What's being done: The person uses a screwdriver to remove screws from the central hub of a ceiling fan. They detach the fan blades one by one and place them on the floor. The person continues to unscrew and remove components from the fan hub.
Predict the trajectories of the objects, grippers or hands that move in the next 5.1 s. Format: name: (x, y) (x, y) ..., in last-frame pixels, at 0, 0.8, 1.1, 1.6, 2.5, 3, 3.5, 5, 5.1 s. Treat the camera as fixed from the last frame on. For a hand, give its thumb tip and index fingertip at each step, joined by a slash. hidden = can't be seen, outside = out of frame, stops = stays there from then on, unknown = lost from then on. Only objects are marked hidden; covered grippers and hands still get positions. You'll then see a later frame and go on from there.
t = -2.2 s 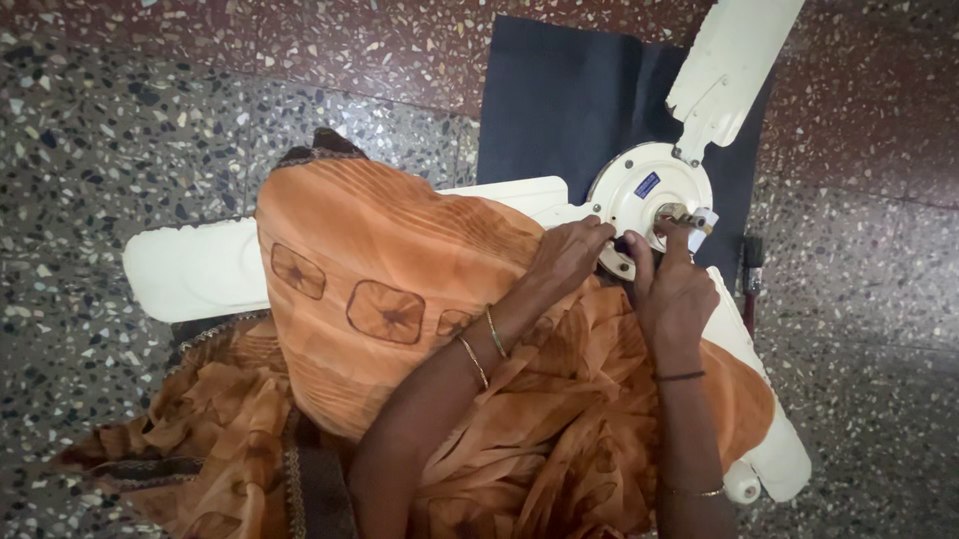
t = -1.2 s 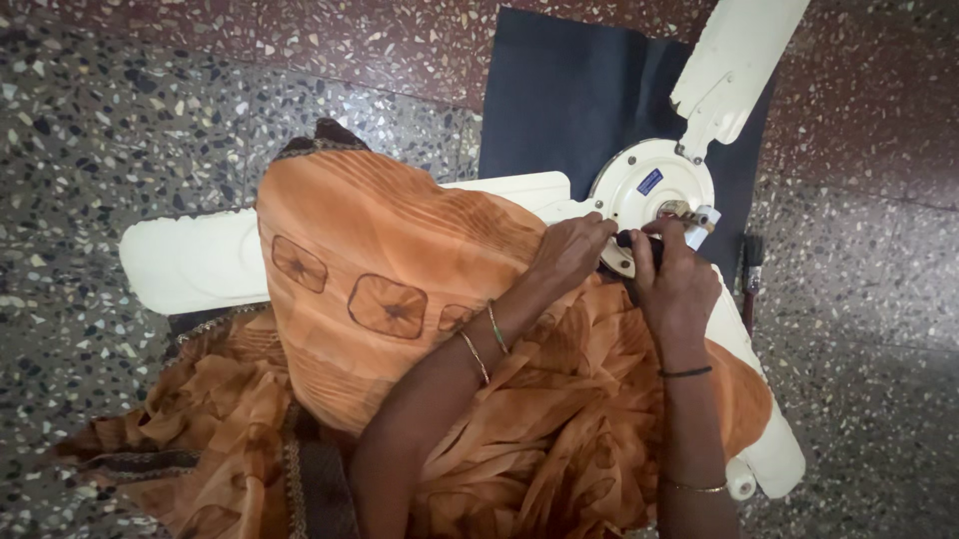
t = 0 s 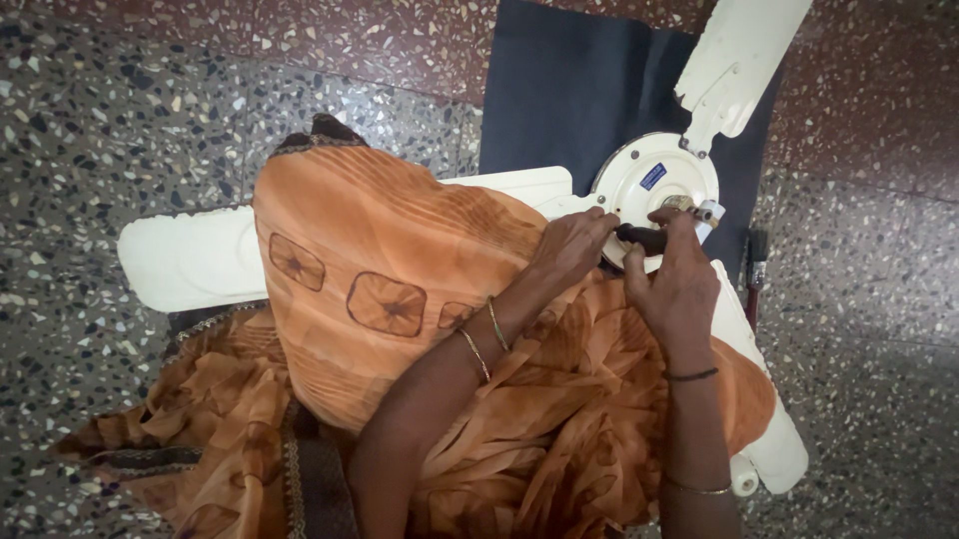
black-handled screwdriver: (638, 235) (642, 234) (644, 236) (646, 235) (638, 227) (635, 230) (641, 231) (671, 259) (663, 281)
small metal screw: hidden hidden hidden hidden hidden hidden hidden (660, 155) (555, 141)
left hand: (598, 229)/(611, 222) (597, 229)/(610, 223) (598, 230)/(607, 225) (594, 232)/(610, 224) (599, 229)/(607, 221) (602, 229)/(610, 221) (601, 226)/(612, 221) (553, 165)/(547, 158) (498, 148)/(489, 143)
right hand: (635, 241)/(657, 220) (634, 230)/(658, 213) (624, 232)/(660, 222) (628, 233)/(663, 225) (627, 236)/(655, 213) (622, 240)/(650, 221) (629, 239)/(662, 216) (673, 279)/(690, 262) (656, 295)/(670, 279)

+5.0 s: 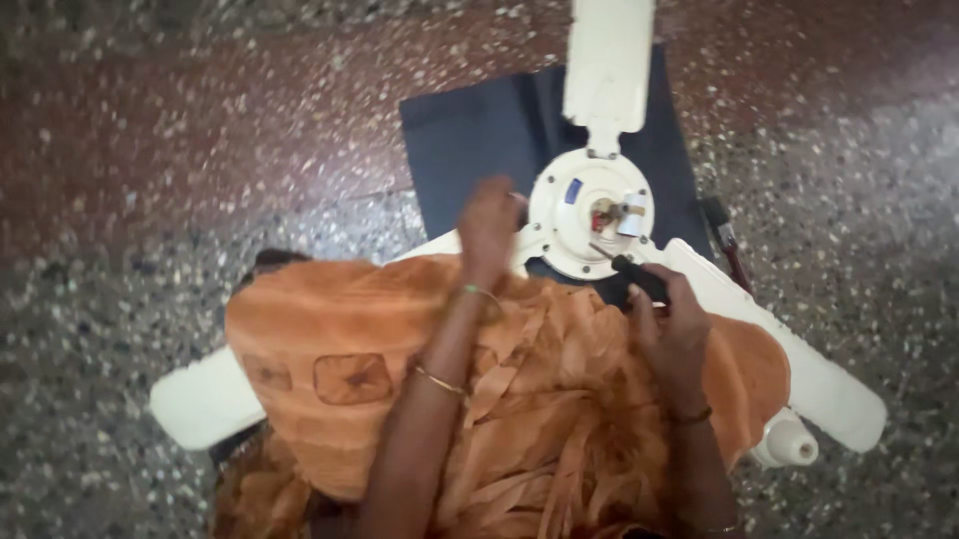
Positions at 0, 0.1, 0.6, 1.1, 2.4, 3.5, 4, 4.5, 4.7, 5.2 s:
black-handled screwdriver: (631, 271) (632, 293) (634, 338) (620, 280) (604, 214) stops
small metal screw: (520, 198) (466, 194) (447, 247) (491, 127) stops
left hand: (515, 202)/(509, 197) (466, 195)/(457, 192) (443, 240)/(438, 230) (520, 205)/(522, 195) (572, 225)/(571, 207) stops
right hand: (636, 290)/(648, 272) (628, 307)/(639, 290) (637, 353)/(645, 335) (624, 294)/(635, 273) (592, 204)/(626, 206) stops

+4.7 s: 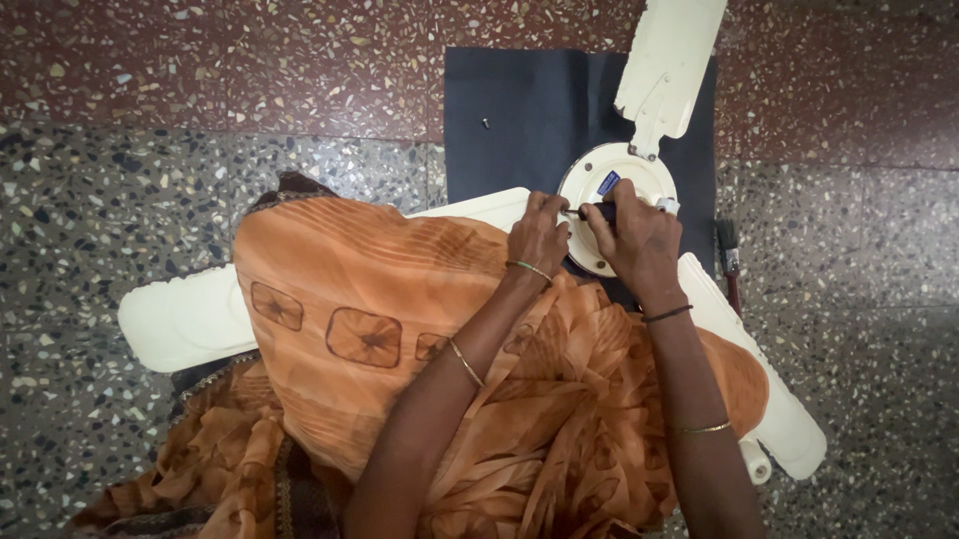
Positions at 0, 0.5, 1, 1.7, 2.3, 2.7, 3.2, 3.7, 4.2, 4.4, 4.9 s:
left hand: (563, 225)/(563, 206) (564, 224)/(564, 206) (563, 223)/(564, 206) (563, 224)/(564, 207) (562, 226)/(563, 206) (562, 226)/(563, 206) (576, 223)/(569, 203) (572, 225)/(583, 205) (578, 223)/(572, 207) (566, 229)/(569, 220) (579, 220)/(575, 208)
right hand: (584, 203)/(615, 205) (583, 206)/(614, 207) (583, 207)/(613, 208) (581, 209)/(607, 206) (584, 221)/(607, 211) (587, 221)/(604, 208) (598, 220)/(599, 208) (580, 219)/(613, 199) (582, 216)/(596, 203) (585, 219)/(603, 202) (587, 225)/(606, 204)

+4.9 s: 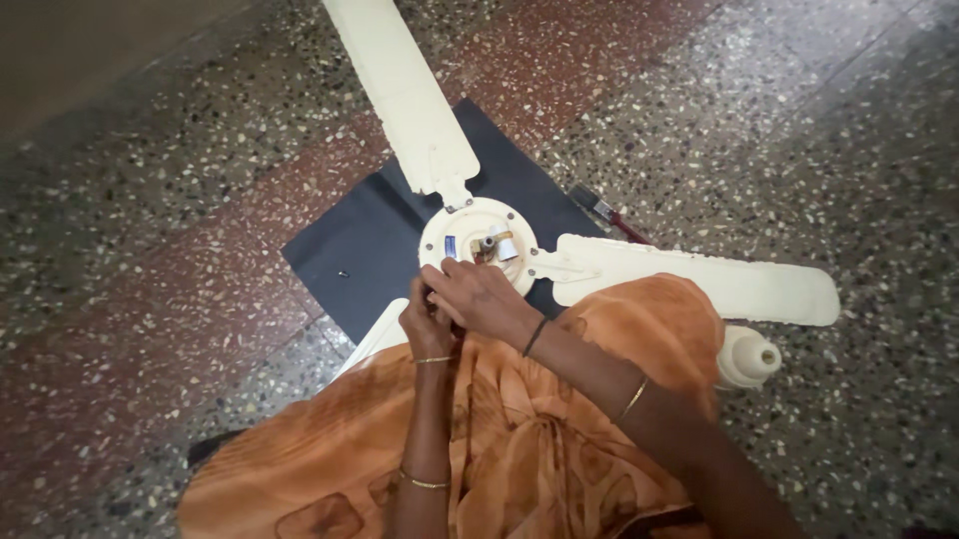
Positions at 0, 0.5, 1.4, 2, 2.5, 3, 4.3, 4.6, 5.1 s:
black-handled screwdriver: hidden (437, 292) (426, 298) (428, 294) (417, 286) (422, 296) (425, 297) (422, 301) (416, 307)
left hand: (446, 290)/(439, 282) (442, 299)/(437, 281) (441, 296)/(436, 282) (431, 302)/(425, 277) (417, 294)/(412, 292) (441, 301)/(425, 279) (444, 301)/(433, 280) (443, 299)/(436, 285) (436, 302)/(424, 288)

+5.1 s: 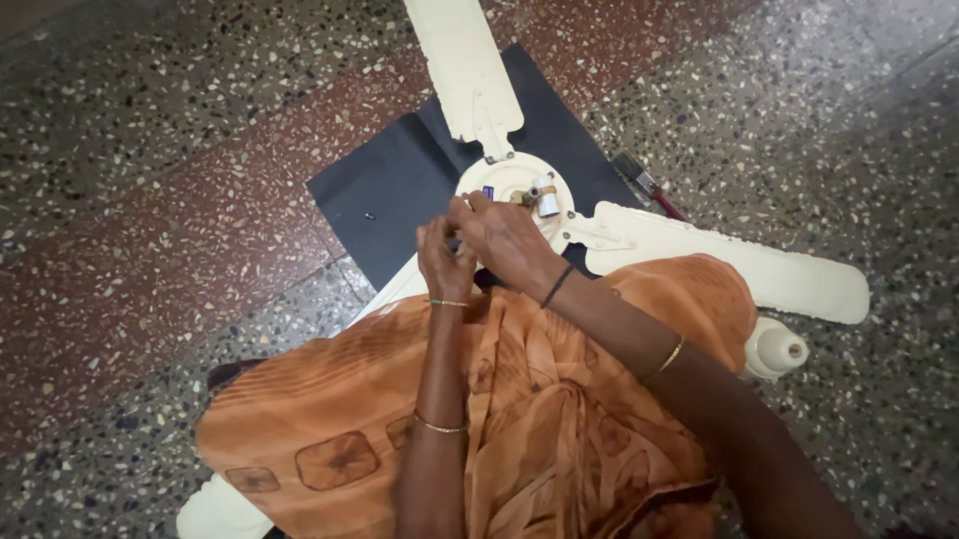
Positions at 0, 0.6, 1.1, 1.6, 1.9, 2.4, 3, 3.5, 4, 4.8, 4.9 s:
black-handled screwdriver: (456, 241) (457, 237) (464, 228) (469, 220) (473, 215) (478, 207) (480, 227) (483, 216) (475, 223) stops
left hand: (470, 243)/(460, 227) (472, 234)/(461, 220) (477, 239)/(460, 227) (478, 236)/(474, 225) (475, 235)/(473, 220) (479, 227)/(466, 219) (482, 238)/(486, 218) (489, 230)/(479, 218) (486, 236)/(478, 213) (479, 225)/(475, 217) (486, 232)/(477, 208)
right hand: (470, 229)/(461, 212) (479, 238)/(460, 226) (463, 220)/(469, 195) (479, 229)/(458, 215) (478, 230)/(464, 216) (463, 211)/(487, 201) (494, 231)/(475, 215) (472, 217)/(498, 202) (487, 227)/(470, 210) (473, 222)/(478, 203) (478, 224)/(474, 203)

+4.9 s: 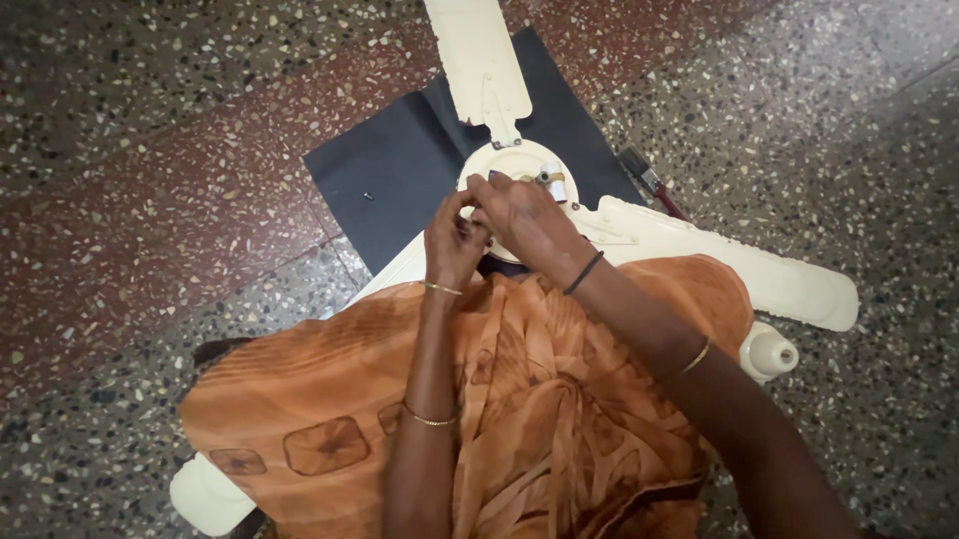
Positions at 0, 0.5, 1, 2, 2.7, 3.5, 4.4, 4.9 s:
black-handled screwdriver: (473, 216) (471, 217) (488, 200) stops
right hand: (479, 214)/(477, 192) (493, 221)/(472, 209) (481, 209)/(508, 197) (478, 211)/(503, 182) (472, 206)/(501, 191) (477, 212)/(509, 196) (495, 224)/(469, 202) (476, 200)/(512, 200)

